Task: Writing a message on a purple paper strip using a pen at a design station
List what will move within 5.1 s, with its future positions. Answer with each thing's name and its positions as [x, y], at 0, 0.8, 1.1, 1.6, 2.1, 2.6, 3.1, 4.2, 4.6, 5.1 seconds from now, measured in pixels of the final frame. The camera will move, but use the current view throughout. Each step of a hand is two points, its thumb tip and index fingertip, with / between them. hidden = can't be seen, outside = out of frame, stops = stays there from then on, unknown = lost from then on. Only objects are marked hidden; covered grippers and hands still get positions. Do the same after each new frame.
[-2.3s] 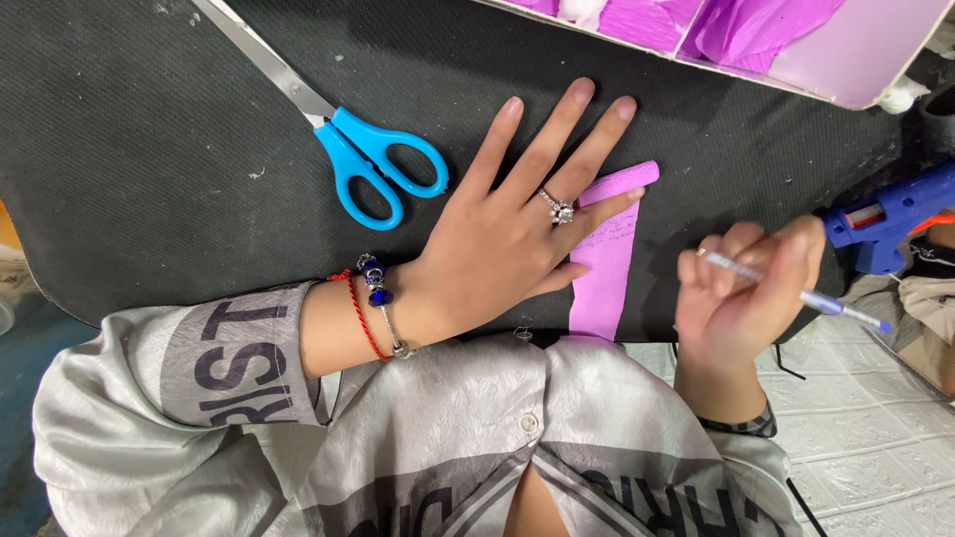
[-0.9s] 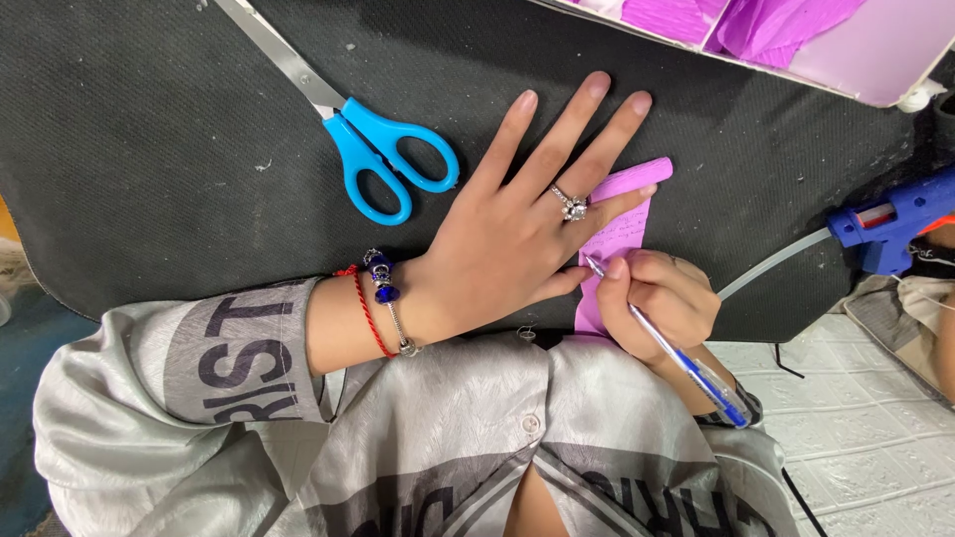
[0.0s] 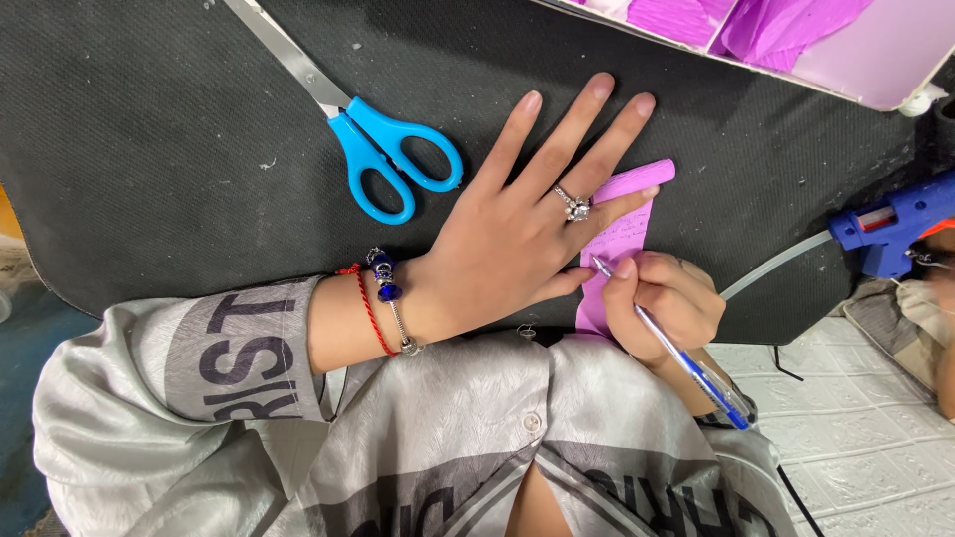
blue and clear ballpoint pen: [670, 342] [674, 343] [674, 343] [675, 342] [715, 333] [689, 338] [686, 338] [742, 314] [730, 326] [728, 342]
purple paper strip: [616, 246] [617, 247] [618, 247] [617, 247] [616, 249] [617, 247] [616, 246] [621, 245] [625, 247] [636, 263]
left hand: [641, 268]/[678, 171] [635, 273]/[679, 164] [642, 261]/[677, 167] [640, 274]/[681, 177] [613, 274]/[680, 162] [628, 277]/[682, 163] [622, 291]/[681, 174] [637, 242]/[682, 154] [626, 266]/[682, 165] [673, 273]/[684, 171]
right hand: [628, 257]/[634, 301] [631, 257]/[639, 299] [635, 257]/[642, 299] [639, 256]/[643, 301] [655, 249]/[663, 310] [644, 253]/[654, 294] [644, 253]/[649, 291] [673, 247]/[695, 289] [684, 272]/[695, 287] [673, 279]/[682, 299]

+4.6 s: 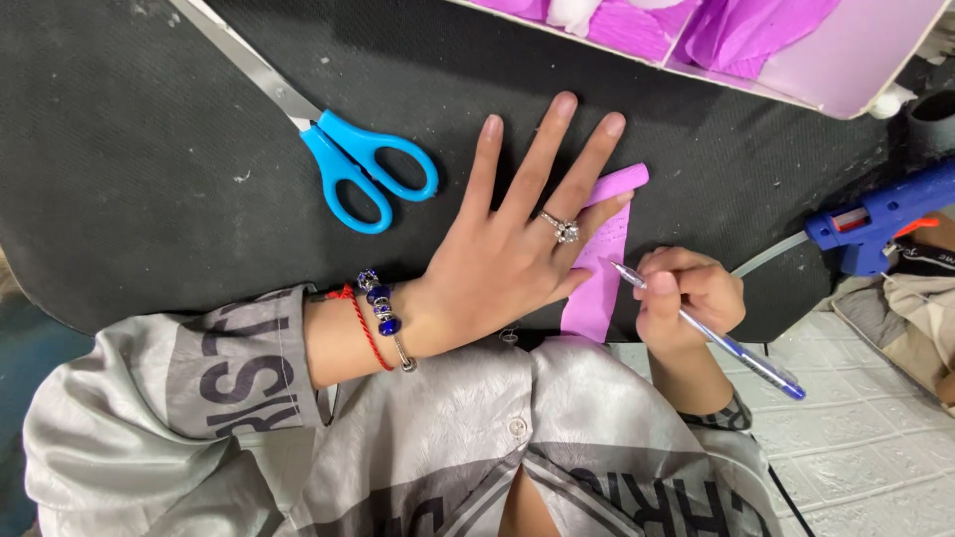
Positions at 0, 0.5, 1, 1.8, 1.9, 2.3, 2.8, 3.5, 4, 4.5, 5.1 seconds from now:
blue and clear ballpoint pen: [707, 330] [705, 346] [686, 339] [687, 340] [691, 338] [693, 336] [695, 337] [696, 338] [698, 335] stops
purple paper strip: [603, 254] [612, 270] [608, 254] stops
left hand: [606, 271]/[653, 175] [649, 279]/[655, 180] [632, 225]/[640, 161] [632, 223]/[642, 160] [628, 227]/[642, 162] [630, 229]/[649, 163] [631, 223]/[648, 160] [629, 224]/[648, 163] [633, 233]/[652, 170] [639, 236]/[652, 169] [635, 223]/[649, 163]
right hand: [662, 277]/[675, 291] [650, 285]/[661, 304] [641, 261]/[657, 302] [647, 257]/[662, 306] [649, 259]/[660, 298] [650, 258]/[664, 300] [653, 254]/[666, 299] [655, 258]/[670, 300] [658, 253]/[669, 300] [665, 251]/[673, 297] [671, 251]/[679, 297]

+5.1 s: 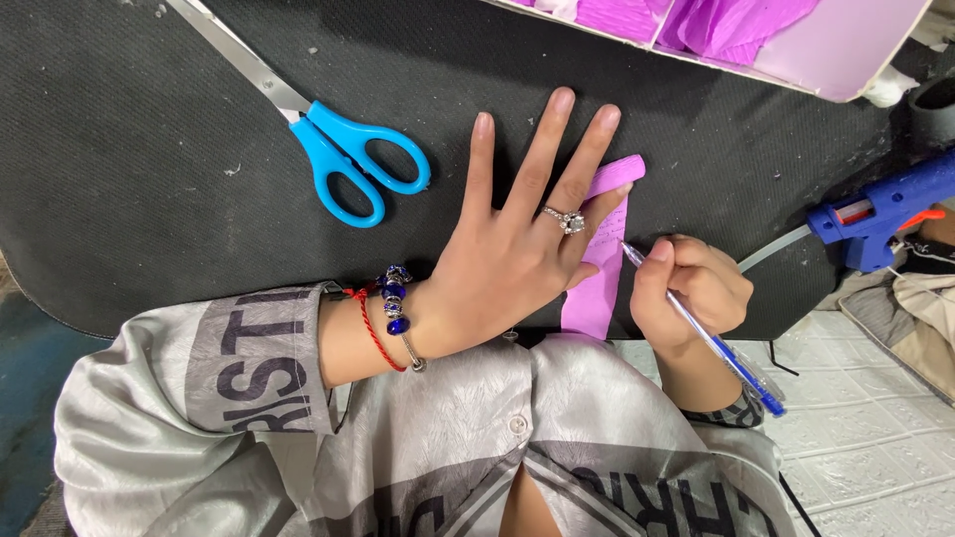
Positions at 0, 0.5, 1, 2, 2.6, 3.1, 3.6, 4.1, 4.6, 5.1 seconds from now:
blue and clear ballpoint pen: [701, 328] [745, 310] [652, 352] [641, 349] [642, 348] [664, 346] [649, 345] [653, 346] [657, 342] [663, 339]
left hand: [628, 211]/[639, 149] [607, 272]/[643, 161] [619, 273]/[643, 175] [616, 250]/[641, 169] [617, 262]/[643, 167] [621, 282]/[643, 172] [616, 233]/[644, 165] [618, 235]/[642, 167] [625, 266]/[642, 171] [632, 273]/[645, 170]
right hand: [667, 242]/[676, 289] [717, 223]/[685, 248] [600, 277]/[612, 310] [599, 265]/[614, 314] [601, 265]/[607, 303] [624, 270]/[630, 312] [611, 263]/[616, 305] [617, 261]/[624, 304] [621, 263]/[623, 298] [624, 260]/[631, 301]

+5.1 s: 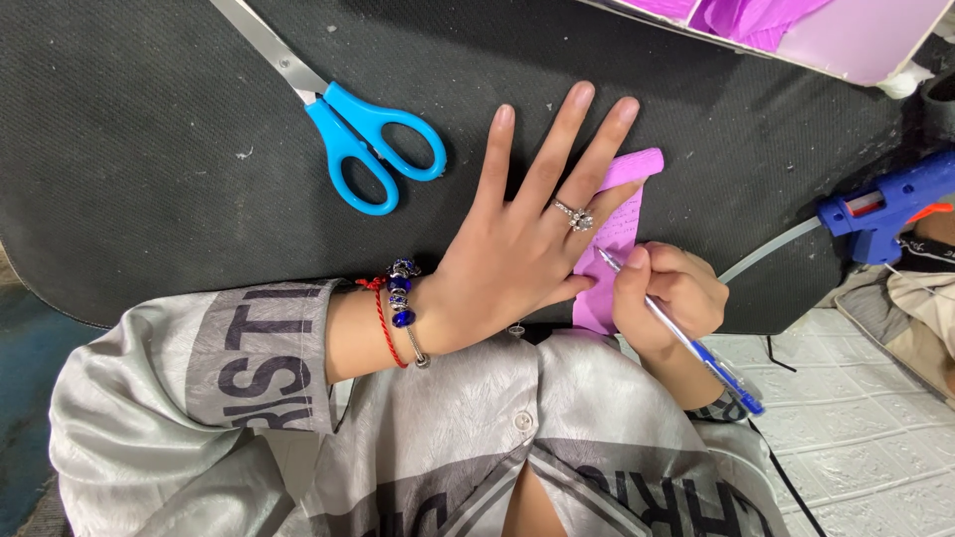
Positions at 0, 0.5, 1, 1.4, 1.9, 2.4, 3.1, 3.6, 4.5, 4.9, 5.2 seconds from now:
blue and clear ballpoint pen: [679, 330] [758, 294] [782, 274] [829, 250] [813, 214] [818, 214] [756, 244] [731, 256] [714, 270] stops
purple paper strip: [612, 239] [613, 241] [626, 251] [605, 211] [608, 215] [603, 221] [601, 219] [596, 218] [601, 218] stops
left hand: [650, 262]/[670, 155] [604, 278]/[671, 156] [648, 202]/[705, 144] [629, 125]/[646, 89] [605, 107]/[634, 99] [614, 156]/[621, 151] [605, 145]/[586, 176] [605, 135]/[581, 168] [598, 148]/[577, 170] [604, 174]/[580, 171] [603, 176]/[584, 169]
right hand: [640, 250]/[646, 292] [752, 241]/[745, 258] [720, 240]/[739, 233] [777, 217]/[799, 216] [713, 196]/[738, 201] [727, 191]/[745, 196] [662, 202]/[693, 220] [641, 203]/[676, 220] [639, 196]/[664, 226] [640, 196]/[665, 233] [645, 192]/[670, 233]

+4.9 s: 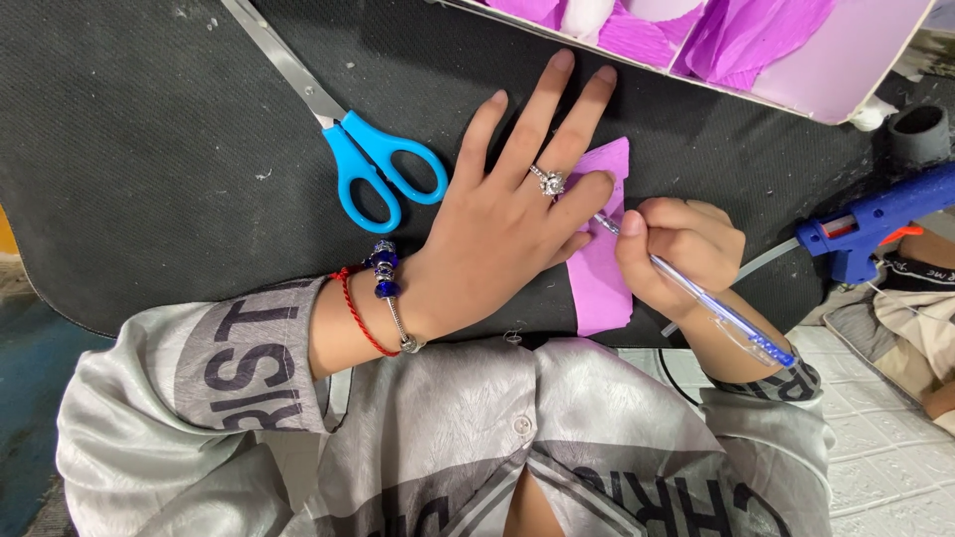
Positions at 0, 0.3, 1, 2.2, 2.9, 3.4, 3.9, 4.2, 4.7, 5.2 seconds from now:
blue and clear ballpoint pen: [694, 288] [699, 287] [698, 291] [704, 285] [705, 283] [717, 281] [714, 280] [713, 281] [720, 283] [713, 279]
right hand: [632, 216]/[656, 250] [636, 213]/[660, 251] [637, 215]/[662, 256] [640, 206]/[663, 249] [645, 204]/[661, 243] [657, 202]/[675, 244] [661, 202]/[677, 240] [660, 202]/[676, 239] [664, 202]/[681, 243] [654, 196]/[669, 235]

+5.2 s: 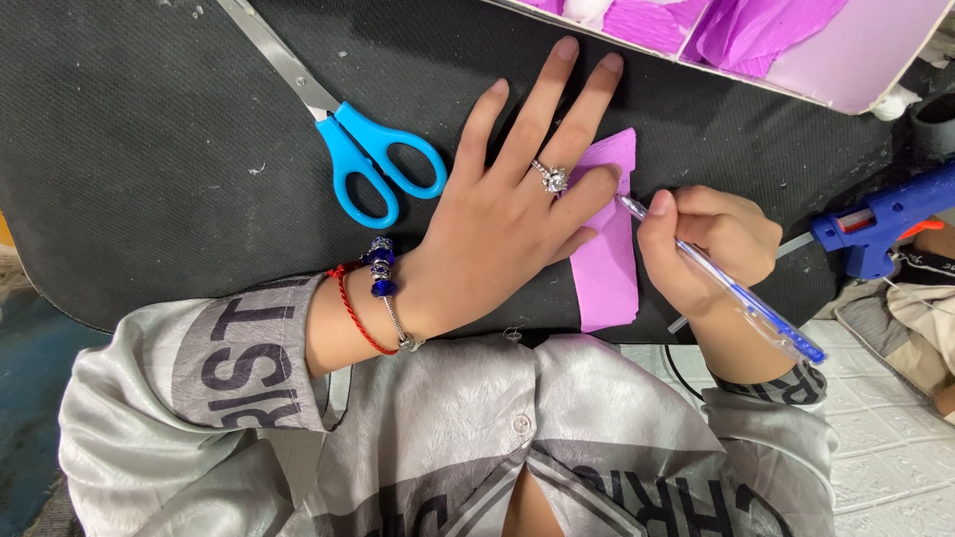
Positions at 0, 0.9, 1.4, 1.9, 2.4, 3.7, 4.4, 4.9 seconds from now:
blue and clear ballpoint pen: [721, 277] [665, 307] [669, 304] [671, 304] [680, 303] [727, 285] [709, 286] [693, 295]
left hand: [615, 187]/[588, 183] [614, 181]/[576, 188] [611, 180]/[578, 187] [611, 181]/[580, 184] [602, 194]/[583, 183] [594, 234]/[578, 185] [591, 237]/[577, 180] [609, 199]/[580, 182]
right hand: [661, 191]/[676, 232] [598, 232]/[640, 274] [605, 229]/[645, 274] [610, 227]/[643, 272] [617, 225]/[649, 269] [666, 249]/[676, 262] [625, 217]/[661, 258] [612, 219]/[658, 267]

